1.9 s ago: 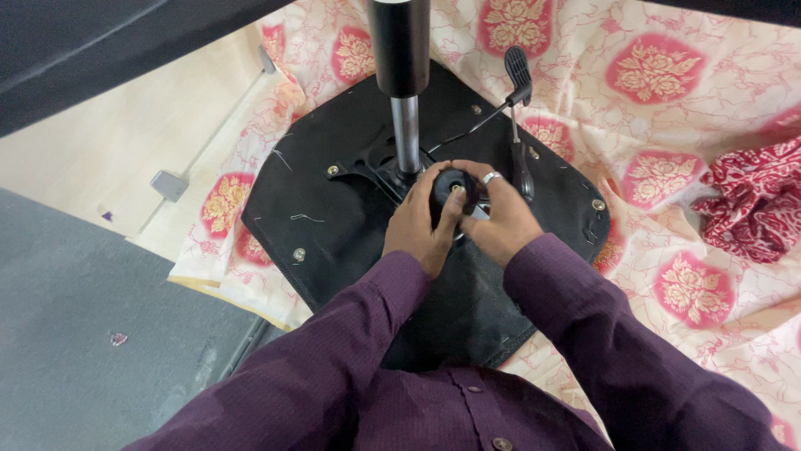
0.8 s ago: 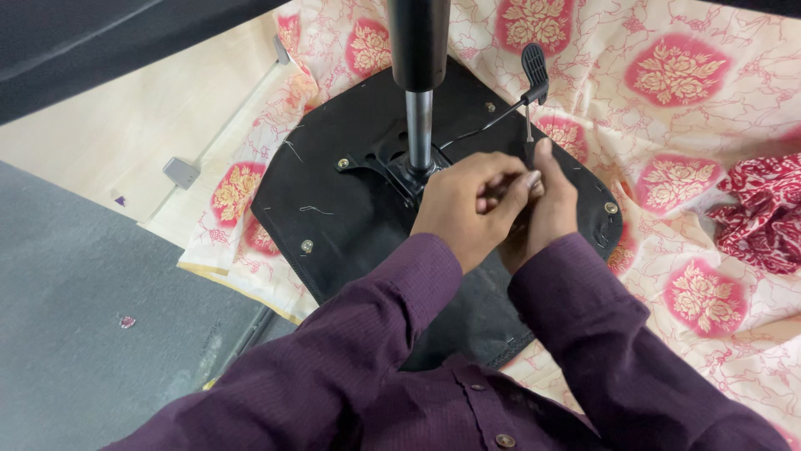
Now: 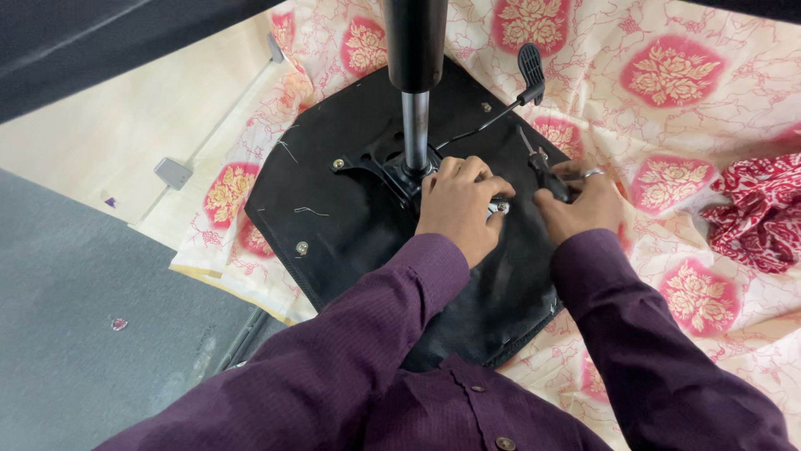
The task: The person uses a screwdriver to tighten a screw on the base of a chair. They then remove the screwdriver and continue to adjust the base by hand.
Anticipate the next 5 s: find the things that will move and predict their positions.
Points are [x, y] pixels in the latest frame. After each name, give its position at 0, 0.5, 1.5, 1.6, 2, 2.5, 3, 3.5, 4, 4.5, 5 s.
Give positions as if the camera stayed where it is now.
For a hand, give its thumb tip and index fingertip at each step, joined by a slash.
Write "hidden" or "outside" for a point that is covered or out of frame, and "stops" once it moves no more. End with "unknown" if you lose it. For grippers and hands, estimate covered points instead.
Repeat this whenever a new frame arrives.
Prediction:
black-handled screwdriver: [543, 170] [590, 147] [565, 148] [566, 148] [566, 148] [561, 145] [562, 147] [561, 148] [557, 151] stops
left hand: [498, 218]/[509, 197] [536, 135]/[547, 130] [546, 179]/[554, 155] [545, 175]/[556, 153] [547, 172]/[553, 152] [547, 164]/[553, 145] [545, 169]/[554, 148] [537, 172]/[552, 147] [535, 173]/[550, 146] [549, 183]/[539, 161] [556, 172]/[553, 149]
right hand: [542, 196]/[559, 175] [620, 105]/[661, 93] [581, 119]/[608, 96] [583, 119]/[609, 94] [583, 118]/[610, 97] [578, 117]/[607, 93] [578, 116]/[611, 99] [578, 115]/[620, 101] [566, 119]/[616, 104] [560, 119]/[579, 93] [573, 117]/[595, 69]

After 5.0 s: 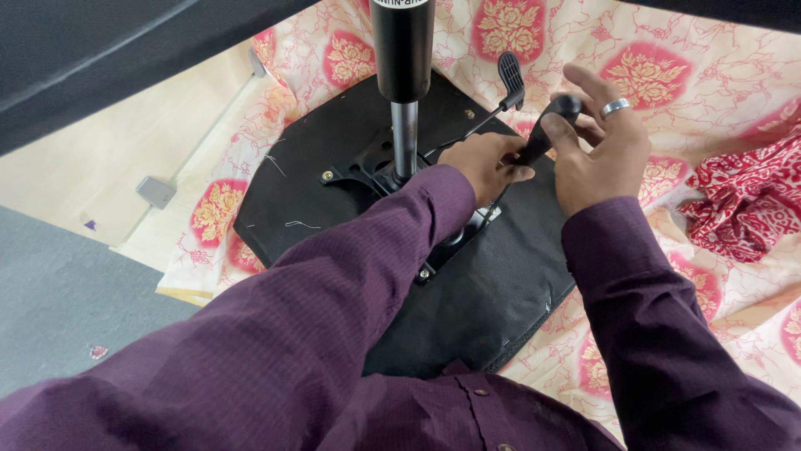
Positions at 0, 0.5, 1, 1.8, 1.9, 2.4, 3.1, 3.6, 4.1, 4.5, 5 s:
right hand: [549, 122]/[567, 76] [553, 101]/[542, 95] [547, 115]/[558, 97] [544, 115]/[554, 90] [546, 114]/[553, 91] [565, 106]/[565, 83] [553, 112]/[552, 80] [551, 121]/[558, 80] [556, 115]/[555, 78] [547, 119]/[549, 83] [536, 119]/[535, 85]

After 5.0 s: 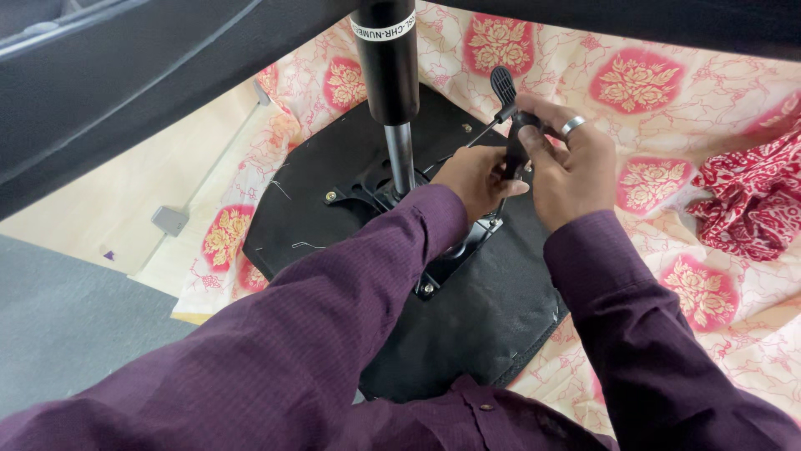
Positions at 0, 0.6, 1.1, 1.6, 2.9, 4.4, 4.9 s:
left hand: [528, 188]/[522, 168] [523, 194]/[518, 169] [528, 200]/[512, 183] [524, 200]/[512, 178] [526, 201]/[510, 177] [530, 201]/[523, 169] [529, 194]/[526, 168]
right hand: [522, 131]/[519, 99] [541, 116]/[534, 98] [522, 133]/[527, 111] [526, 136]/[534, 112] [529, 134]/[538, 110] [523, 140]/[538, 107] [539, 129]/[540, 104]

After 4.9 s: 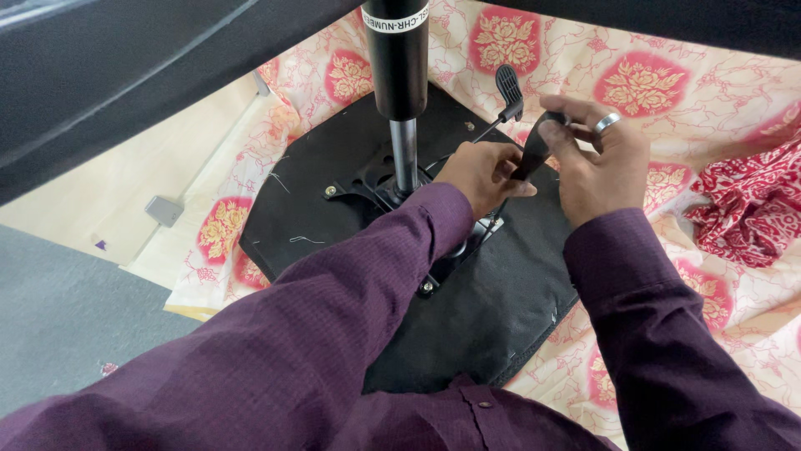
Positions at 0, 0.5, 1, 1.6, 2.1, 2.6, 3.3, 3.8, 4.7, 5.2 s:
left hand: [531, 193]/[528, 167] [532, 193]/[526, 169] [534, 190]/[527, 172] [540, 196]/[527, 177] [541, 187]/[530, 172] [538, 190]/[531, 172] [544, 201]/[522, 176] [541, 205]/[520, 168] [539, 201]/[523, 177] [535, 200]/[517, 181]
right hand: [544, 128]/[546, 103] [547, 132]/[545, 99] [546, 127]/[541, 100] [547, 129]/[551, 104] [547, 127]/[556, 99] [559, 127]/[562, 107] [546, 130]/[547, 120] [537, 138]/[543, 124] [546, 138]/[556, 118] [544, 136]/[553, 123]

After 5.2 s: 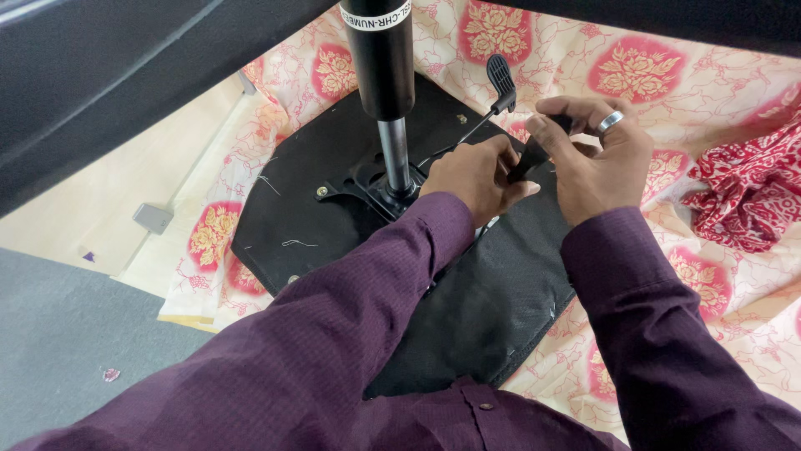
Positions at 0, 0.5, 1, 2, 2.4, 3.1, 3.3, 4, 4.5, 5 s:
black-handled screwdriver: [528, 160] [522, 160] [522, 161] [513, 165] [517, 158] [515, 161] [517, 157] [510, 154] [514, 159] [509, 162]
left hand: [529, 192]/[509, 172] [533, 188]/[508, 169] [530, 191]/[507, 168] [533, 197]/[506, 172] [527, 190]/[511, 165] [525, 194]/[504, 168] [517, 189]/[511, 163] [514, 181]/[508, 158] [520, 195]/[507, 173] [522, 183]/[508, 155]
right hand: [535, 125]/[544, 112] [532, 128]/[537, 108] [528, 128]/[534, 103] [514, 132]/[519, 107] [542, 118]/[533, 91] [520, 129]/[531, 104] [530, 123]/[531, 90] [533, 117]/[528, 82] [524, 124]/[528, 88] [512, 129]/[515, 103]

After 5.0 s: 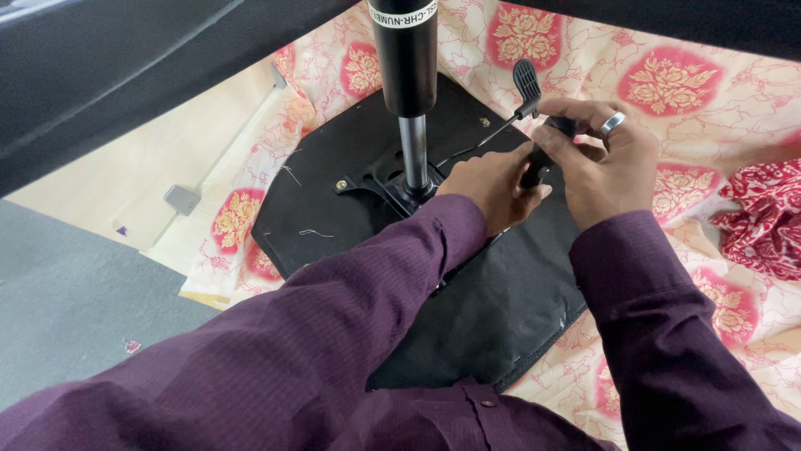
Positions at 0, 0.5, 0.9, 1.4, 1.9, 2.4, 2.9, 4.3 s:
left hand: [546, 191]/[534, 162] [552, 192]/[526, 166] [554, 200]/[524, 170] stops

